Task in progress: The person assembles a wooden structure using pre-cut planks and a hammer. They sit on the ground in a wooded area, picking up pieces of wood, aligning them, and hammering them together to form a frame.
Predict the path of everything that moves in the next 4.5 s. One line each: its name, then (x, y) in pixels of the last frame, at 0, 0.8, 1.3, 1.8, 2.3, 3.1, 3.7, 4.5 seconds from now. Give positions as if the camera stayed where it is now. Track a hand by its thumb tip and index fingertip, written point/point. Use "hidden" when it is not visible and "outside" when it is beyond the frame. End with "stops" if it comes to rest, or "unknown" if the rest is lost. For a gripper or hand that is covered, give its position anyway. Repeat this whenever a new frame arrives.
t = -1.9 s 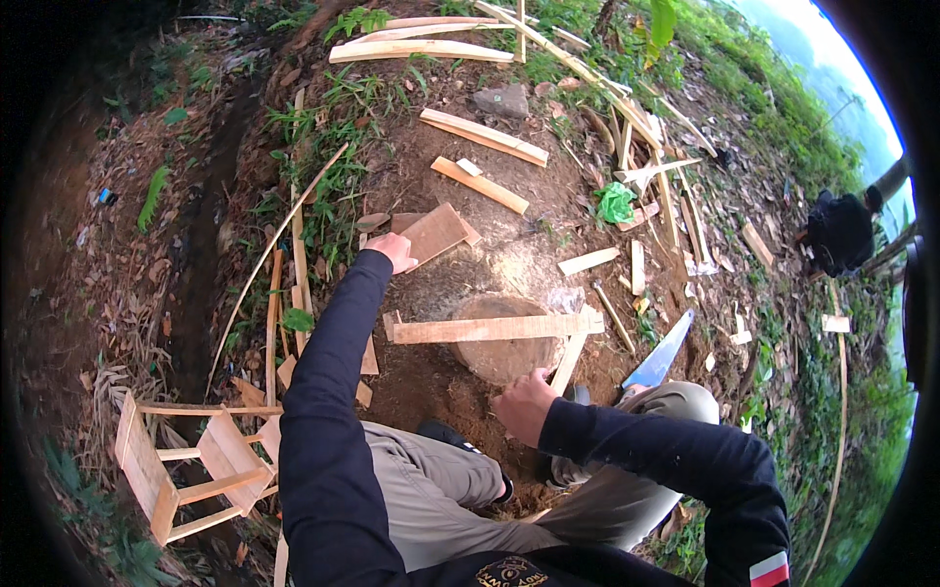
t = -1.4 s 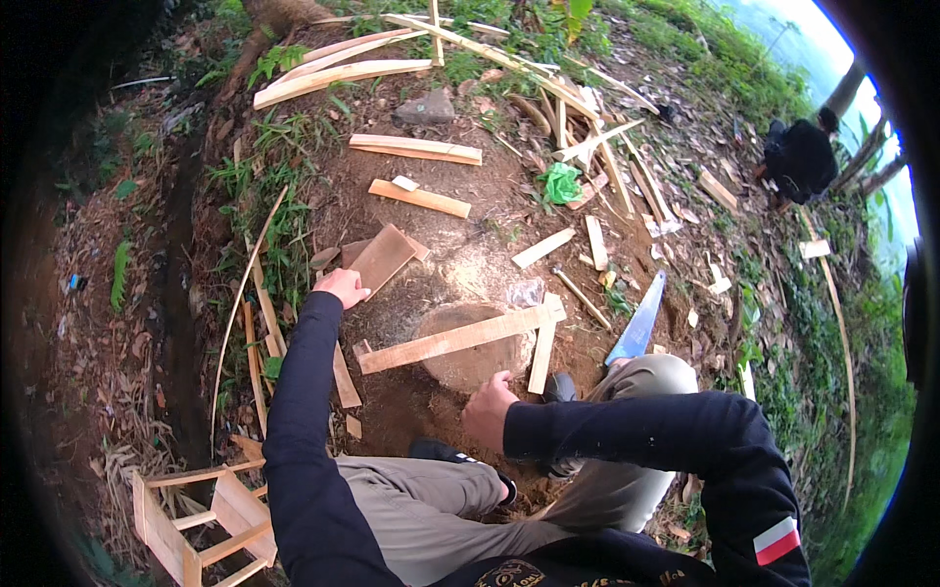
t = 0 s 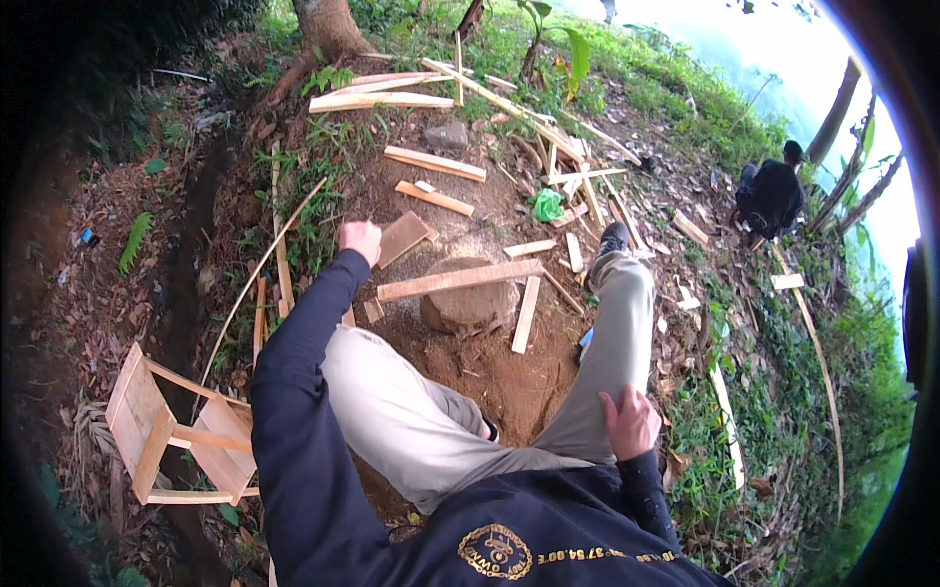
short pale wooden slat: (530, 247) (530, 247) (530, 247) (530, 247) (530, 247) (585, 205) (542, 221) (542, 221)
orange-tan wooden slat: (435, 198) (435, 198) (435, 198) (435, 198) (435, 198) (435, 198) (435, 198) (452, 169)
left hand: (372, 244)/(368, 242) (384, 204)/(377, 217) (452, 272)/(448, 270) (473, 307)/(470, 303) (476, 315)/(478, 304) (478, 303)/(477, 298) (475, 314)/(469, 314) (487, 312)/(480, 310)
right hand: (606, 396)/(625, 400) (632, 395)/(639, 405) (664, 282)/(664, 287) (555, 276)/(563, 283) (519, 263)/(525, 271) (588, 241)/(594, 240) (503, 227)/(503, 217) (492, 169)/(482, 164)

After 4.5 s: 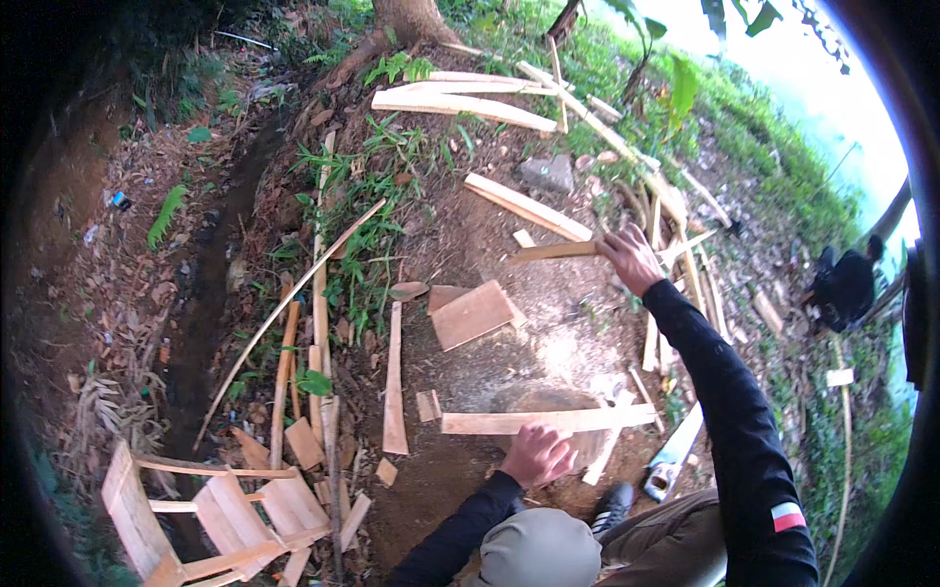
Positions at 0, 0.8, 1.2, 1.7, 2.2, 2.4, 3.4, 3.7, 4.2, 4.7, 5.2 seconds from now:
orange-tan wooden slat: (566, 251) (847, 408) (829, 400) (830, 409) (855, 414) (852, 260) (780, 252) (761, 270) (726, 275) (742, 305) (681, 379)
short light wooden plank: (607, 440) (607, 440) (614, 427) (632, 448) (694, 471) (705, 185) (808, 274) (776, 275) (595, 304) (576, 311) (622, 335)
left hand: (571, 455)/(564, 453) (588, 476)/(587, 464) (610, 469)/(611, 457) (617, 488)/(620, 472) (628, 468)/(643, 461) (695, 279)/(691, 213) (724, 381)/(740, 323) (703, 363)/(704, 302) (574, 295)/(582, 298) (566, 294)/(566, 306) (585, 345)/(596, 347)
right hand: (613, 257)/(603, 247) (820, 436)/(821, 397) (818, 435)/(807, 399) (824, 452)/(811, 427) (842, 443)/(812, 419) (845, 305)/(772, 290) (767, 326)/(695, 287) (762, 320)/(686, 283) (742, 295)/(701, 318) (752, 307)/(720, 330) (676, 387)/(698, 381)

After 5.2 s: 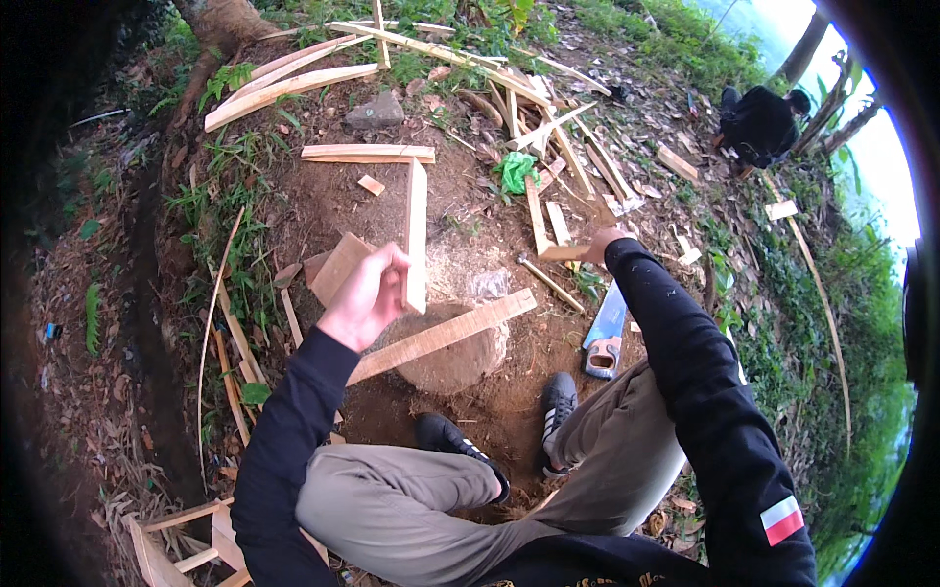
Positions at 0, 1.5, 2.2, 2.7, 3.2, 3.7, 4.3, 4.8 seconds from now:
orange-tan wooden slat: (576, 252) (587, 239) (599, 231) (596, 224) (463, 205) stops
short light wooden plank: (416, 236) (251, 499) (344, 487) (336, 478) (234, 447) (343, 185) (363, 217) (396, 264)
short pinkish wooden plank: (342, 499) (342, 499) (342, 499) (331, 487) (194, 405) (249, 147) (345, 170) (393, 270)
left hand: (397, 260)/(419, 256) (269, 499)/(271, 489) (355, 506)/(343, 504) (344, 480)/(338, 479) (242, 440)/(223, 422) (231, 209)/(284, 185) (358, 197)/(351, 186) (418, 292)/(406, 260)
right hand: (573, 262)/(599, 249) (596, 244)/(614, 230) (605, 242)/(629, 241) (614, 220)/(642, 221) (431, 229)/(421, 193) (331, 254)/(327, 245) (352, 277)/(346, 258) (416, 322)/(413, 294)

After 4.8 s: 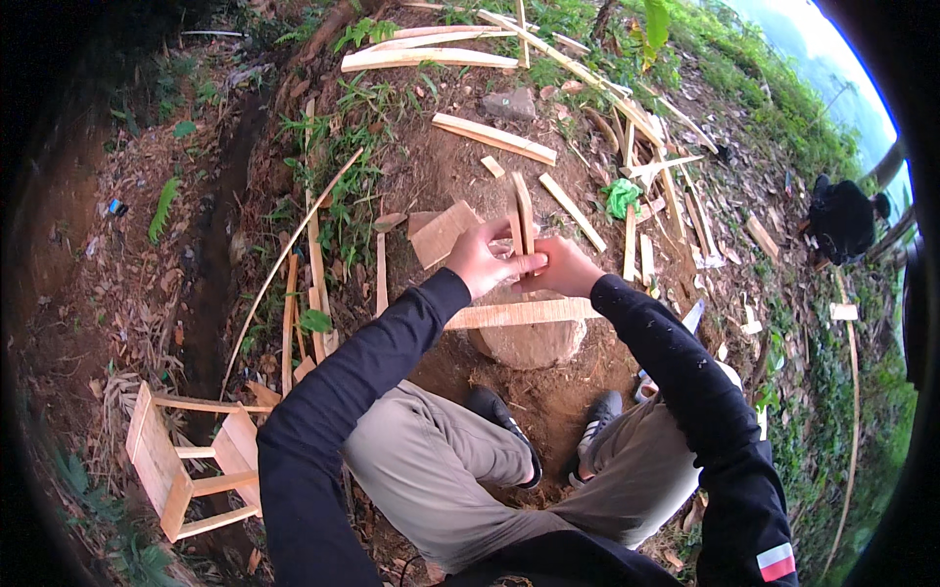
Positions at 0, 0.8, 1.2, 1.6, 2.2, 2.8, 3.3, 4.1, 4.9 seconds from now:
short light wooden plank: (526, 227) (550, 256) (500, 213) (436, 281) (505, 296) (536, 279) (544, 264) stops
short pinkish wooden plank: (515, 235) (537, 256) (489, 217) (408, 294) (408, 344) (426, 311) (441, 303) (431, 317) (379, 317)
left hand: (538, 258)/(532, 229) (548, 283)/(533, 246) (511, 239)/(502, 216) (395, 275)/(395, 262) (399, 303)/(398, 310) (409, 270)/(415, 273) (422, 277)/(417, 268) (418, 330)/(417, 332) (377, 336)/(381, 338)
right hand: (519, 289)/(522, 264) (521, 307)/(505, 261) (501, 282)/(510, 247) (476, 327)/(482, 298) (518, 326)/(525, 281) (565, 310)/(564, 272) (427, 308)/(436, 304) (441, 286)/(447, 299) (465, 321)/(449, 290)

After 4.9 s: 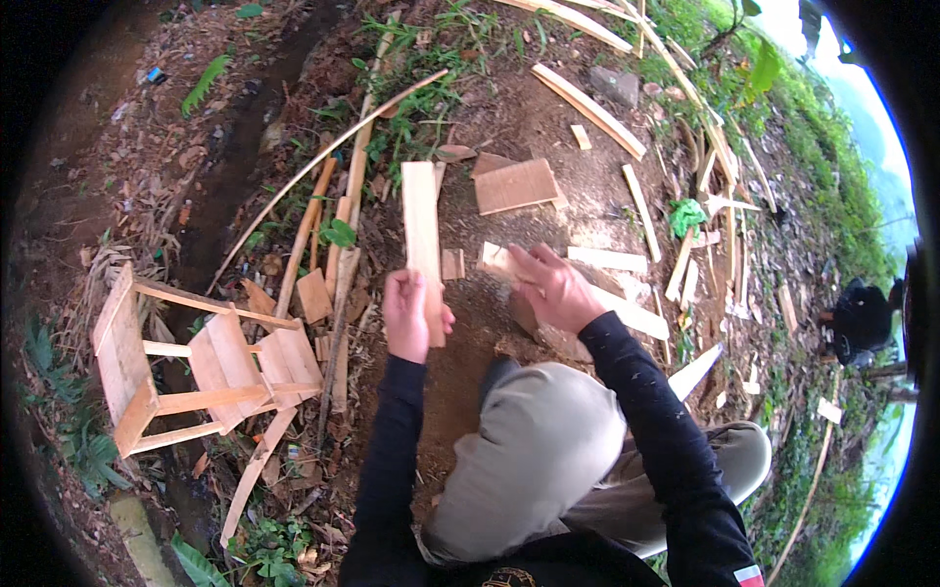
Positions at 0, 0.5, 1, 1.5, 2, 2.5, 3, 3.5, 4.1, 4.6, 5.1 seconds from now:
long wooden plank: (576, 289) (674, 321) (655, 350) (597, 386) (594, 385) (598, 383) (593, 374) (582, 369) (580, 366) (579, 360) (584, 377)
short pinkish wooden plank: (423, 252) (578, 302) (589, 296) (584, 295) (587, 300) (588, 301) (584, 291) stops
left hand: (422, 275)/(424, 278) (568, 296)/(562, 285) (570, 314)/(575, 273) (568, 303)/(558, 276) (571, 306)/(564, 277) (569, 306)/(563, 274) (530, 281)/(524, 272) (534, 294)/(534, 290) (577, 352)/(573, 341) (584, 343)/(579, 325) (588, 339)/(581, 326)
right hand: (523, 288)/(517, 249) (679, 256)/(670, 260) (679, 293)/(668, 297) (615, 321)/(605, 330) (609, 321)/(604, 330) (611, 319)/(606, 327) (602, 323)/(605, 325) (591, 324)/(596, 324) (592, 318)/(597, 322) (596, 320)/(610, 324) (663, 381)/(667, 387)

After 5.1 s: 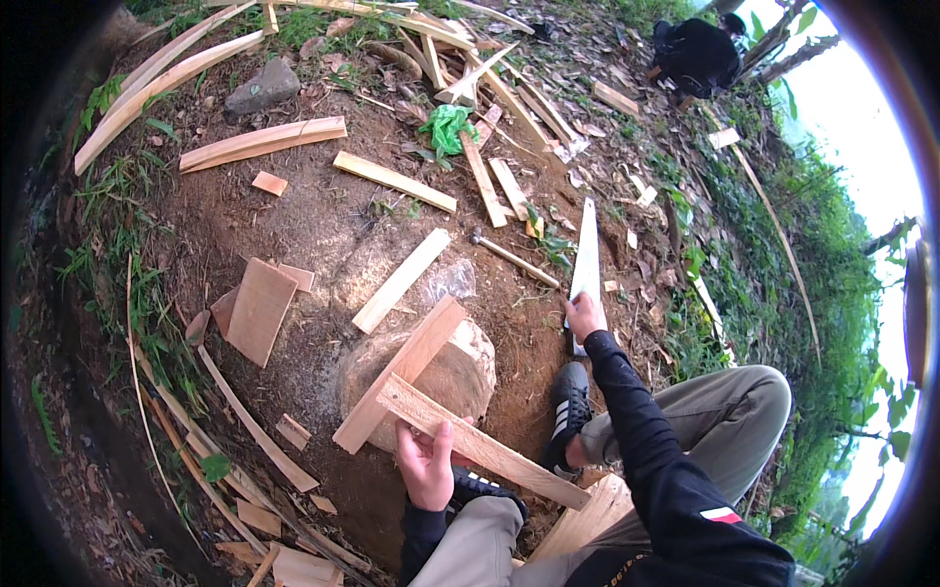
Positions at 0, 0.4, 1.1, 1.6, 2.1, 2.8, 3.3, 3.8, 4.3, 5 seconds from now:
long wooden plank: (482, 446) (474, 441) (478, 442) (481, 442) (480, 441) (478, 442) (480, 440) (479, 437) (469, 432) (501, 422)
hammer with wooden handle: (515, 260) (509, 256) (513, 374) (434, 421) (441, 425) (427, 419) (429, 417) (437, 421) (446, 425) (473, 443)
left hand: (448, 421)/(432, 406) (448, 421)/(435, 409) (455, 418)/(437, 400) (456, 418)/(440, 401) (455, 417)/(437, 402) (455, 416)/(437, 401) (456, 416)/(442, 403) (456, 414)/(442, 403) (457, 419)/(440, 406) (403, 405)/(373, 380)
right hand: (568, 299)/(575, 299) (530, 272)/(532, 255) (567, 384)/(566, 389) (523, 420)/(522, 407) (519, 424)/(518, 410) (514, 428)/(513, 412) (513, 429)/(511, 413) (516, 430)/(518, 417) (477, 462)/(496, 429) (507, 446)/(514, 421)

